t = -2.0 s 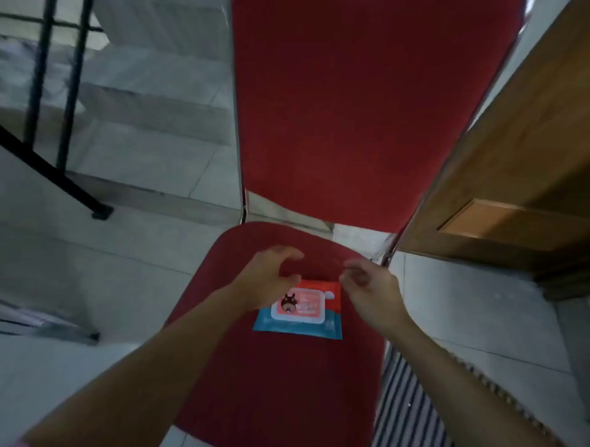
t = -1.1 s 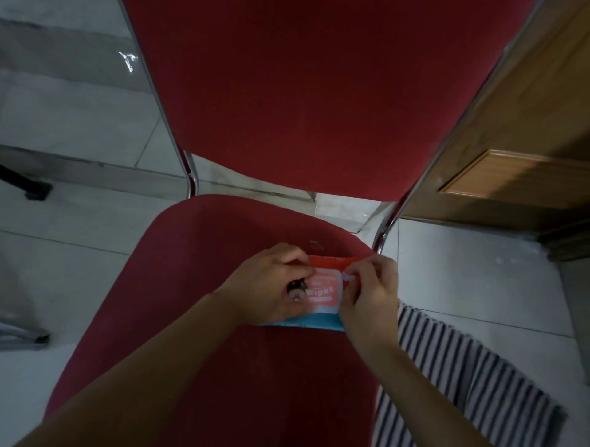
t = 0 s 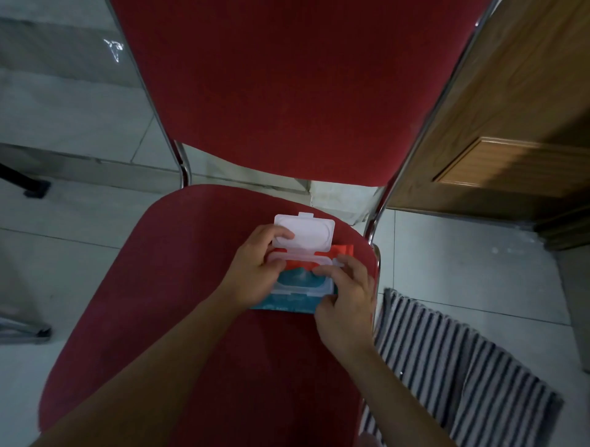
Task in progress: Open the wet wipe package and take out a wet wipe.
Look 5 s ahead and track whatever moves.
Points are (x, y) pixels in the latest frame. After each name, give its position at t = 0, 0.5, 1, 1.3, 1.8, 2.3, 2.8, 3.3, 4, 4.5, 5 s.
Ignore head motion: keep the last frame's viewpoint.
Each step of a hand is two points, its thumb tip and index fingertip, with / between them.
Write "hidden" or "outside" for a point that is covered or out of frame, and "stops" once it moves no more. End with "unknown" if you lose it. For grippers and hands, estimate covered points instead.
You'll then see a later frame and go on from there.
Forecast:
red and blue wet wipe package: (301, 277) (297, 276) (295, 277) (294, 278) (294, 278) (301, 280) (297, 284) (309, 281) (302, 293) (304, 303) hidden
white wet wipe: hidden hidden hidden (294, 261) (294, 256) (317, 226) (334, 303) (355, 306) (350, 338) (352, 341) hidden
left hand: (282, 259)/(293, 234) (274, 267)/(284, 246) (282, 272)/(284, 246) (281, 274)/(284, 243) (279, 272)/(282, 240) (280, 271)/(282, 238) (282, 271)/(286, 239) (309, 277)/(292, 224) (300, 286)/(298, 277) (293, 276)/(300, 268) unknown
right hand: (331, 302)/(313, 270) (308, 278)/(296, 269) (295, 263)/(298, 257) (309, 244)/(303, 250) (306, 238)/(294, 242) (354, 200)/(333, 200) (331, 256)/(321, 248) (354, 267)/(338, 251) (348, 306)/(333, 278) (356, 303)/(343, 294) unknown

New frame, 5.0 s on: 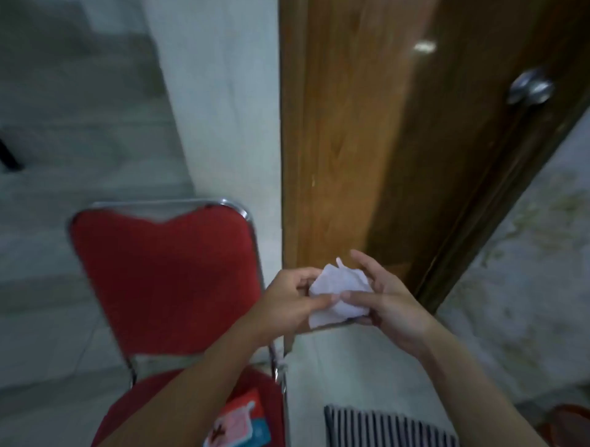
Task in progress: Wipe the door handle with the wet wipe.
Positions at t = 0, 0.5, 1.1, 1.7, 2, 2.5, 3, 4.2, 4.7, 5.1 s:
white wet wipe: (337, 294) (547, 126) outside (582, 66) outside (585, 65) (554, 73) (559, 85) (554, 72) (552, 77)
left hand: (337, 298)/(342, 281) (549, 96)/(555, 77) outside outside (583, 43)/(586, 34) (560, 87)/(551, 62) (547, 90)/(545, 72) stops
right hand: (338, 295)/(344, 250) (584, 104)/(576, 85) outside (584, 58)/(570, 59) (586, 55)/outside (587, 68)/(581, 57) (561, 92)/(556, 75) (564, 89)/(562, 77) (563, 84)/(558, 74) (566, 80)/(554, 73)

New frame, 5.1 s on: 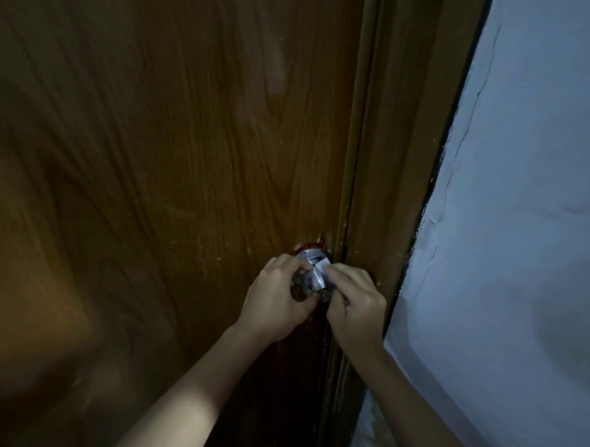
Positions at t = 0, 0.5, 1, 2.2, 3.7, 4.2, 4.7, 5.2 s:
white wet wipe: (323, 269) (317, 268) (327, 269) (341, 304) (308, 313) (306, 288) (317, 279) (326, 284)
left hand: (318, 293)/(317, 265) (319, 290)/(317, 264) (318, 292)/(314, 266) (318, 293)/(316, 264) (313, 316)/(299, 293) (300, 273)/(307, 257) (299, 288)/(311, 267) (318, 288)/(330, 274)
right hand: (339, 278)/(326, 262) (320, 294)/(318, 265) (328, 294)/(331, 265) (323, 297)/(327, 278) (306, 318)/(299, 293) (322, 300)/(330, 259) (333, 296)/(326, 261) (335, 287)/(329, 260)

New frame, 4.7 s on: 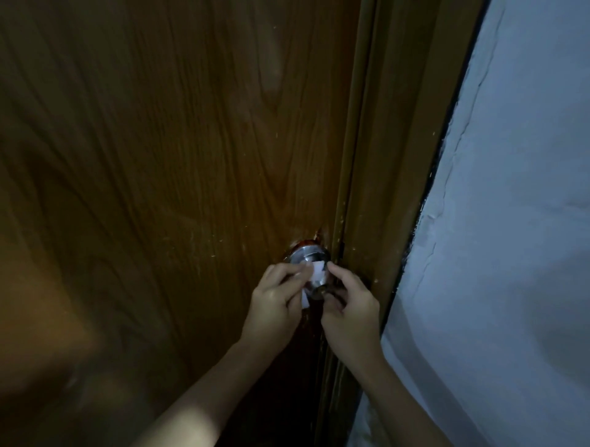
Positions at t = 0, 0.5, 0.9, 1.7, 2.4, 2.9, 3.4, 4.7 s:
white wet wipe: (313, 277) (322, 282) (309, 283) (318, 311) (305, 279) (333, 269) (329, 283) (303, 237)
left hand: (295, 286)/(308, 264) (314, 286)/(327, 272) (297, 287)/(308, 284) (305, 307)/(306, 296) (299, 293)/(304, 273) (312, 292)/(310, 260) (314, 283)/(314, 254) (297, 253)/(309, 234)
right hand: (329, 294)/(323, 259) (332, 285)/(326, 258) (334, 293)/(326, 259) (325, 306)/(329, 297) (306, 284)/(308, 273) (334, 272)/(328, 263) (329, 284)/(334, 276) (311, 280)/(323, 259)

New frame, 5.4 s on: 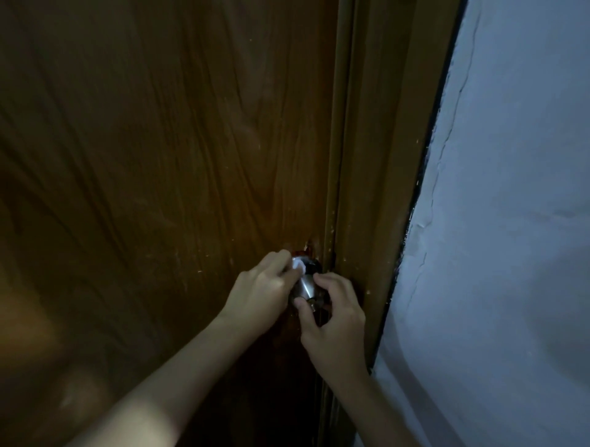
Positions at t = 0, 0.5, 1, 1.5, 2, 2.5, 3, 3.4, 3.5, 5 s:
white wet wipe: (298, 265) (286, 256) (280, 284) (281, 268) (304, 267) (298, 273) (290, 280) (323, 265) (306, 256) hidden
left hand: (289, 290)/(294, 272) (273, 277)/(284, 264) (275, 303)/(284, 292) (279, 277)/(280, 278) (292, 274)/(297, 265) (280, 292)/(281, 292) (294, 270)/(292, 259) (319, 294)/(295, 240) (314, 295)/(292, 240) (314, 300)/(297, 246)
right hand: (297, 297)/(308, 274) (297, 298)/(309, 276) (298, 297)/(310, 276) (298, 300)/(309, 276) (298, 301)/(309, 276) (296, 304)/(309, 278) (302, 297)/(314, 276) (327, 281)/(323, 268) (314, 281)/(307, 263) (289, 285)/(289, 274)

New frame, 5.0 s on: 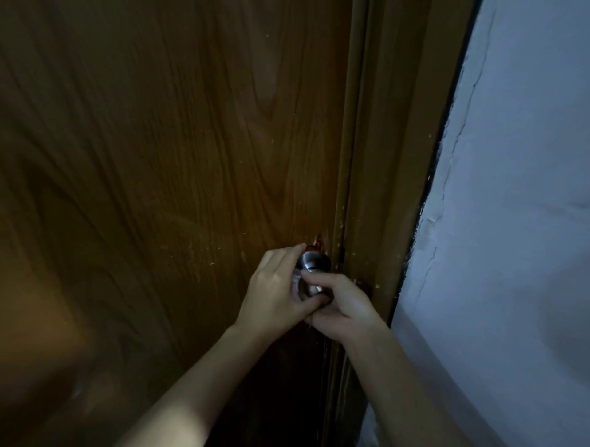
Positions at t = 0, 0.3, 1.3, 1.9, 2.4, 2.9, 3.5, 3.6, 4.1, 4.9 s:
white wet wipe: hidden hidden (323, 247) (286, 263) (282, 298) (294, 326) (304, 303) (303, 300) (316, 272) (308, 269)
left hand: (323, 293)/(307, 240) (321, 287)/(308, 240) (311, 293)/(309, 272) (267, 305)/(261, 270) (276, 303)/(278, 280) (298, 309)/(304, 309) (299, 276)/(301, 305) (294, 273)/(300, 299) (285, 255)/(297, 274) (306, 304)/(307, 273)
right hand: (299, 278)/(299, 268) (303, 266)/(301, 268) (307, 268)/(315, 240) (295, 304)/(288, 272) (280, 326)/(277, 308) (305, 316)/(311, 283) (303, 305)/(306, 297) (312, 297)/(310, 294) (349, 268)/(341, 258) (311, 291)/(302, 267)

